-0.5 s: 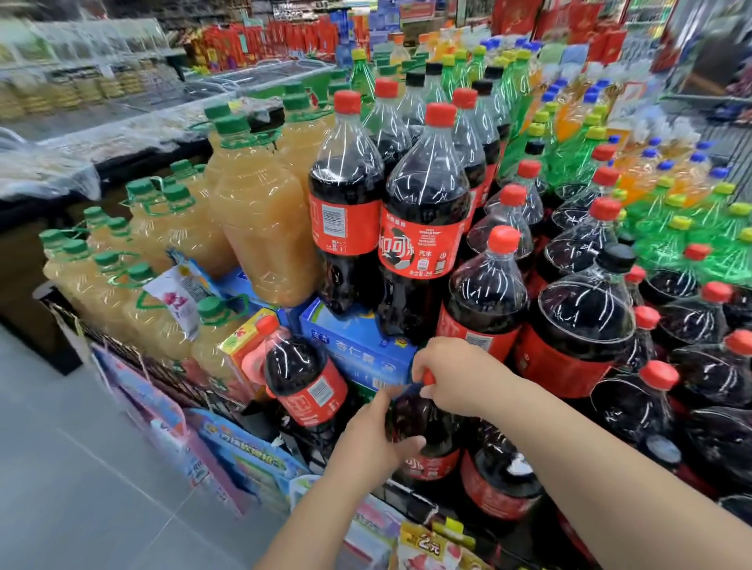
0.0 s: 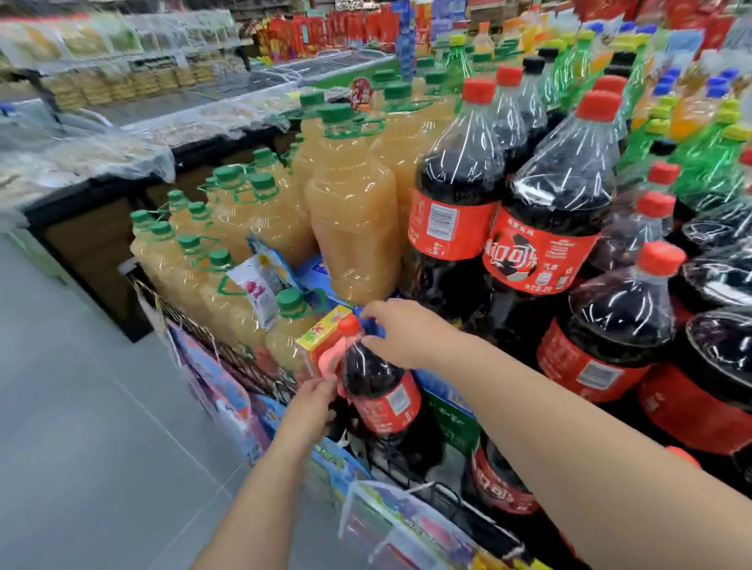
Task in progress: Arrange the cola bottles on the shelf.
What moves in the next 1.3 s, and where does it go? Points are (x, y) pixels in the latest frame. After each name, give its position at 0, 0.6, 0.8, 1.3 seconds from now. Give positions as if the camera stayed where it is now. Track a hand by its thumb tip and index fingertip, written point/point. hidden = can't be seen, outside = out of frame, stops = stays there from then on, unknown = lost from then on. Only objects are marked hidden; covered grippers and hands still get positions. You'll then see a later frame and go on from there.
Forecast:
red-capped cola bottle: (385, 397) (396, 404) (416, 416) (445, 436)
left hand: (336, 373)/(337, 382) (394, 388)/(361, 359) (422, 405)/(394, 356) (454, 434)/(414, 365)
right hand: (364, 334)/(363, 316) (373, 339)/(356, 331) (403, 357)/(388, 345) (446, 374)/(428, 363)

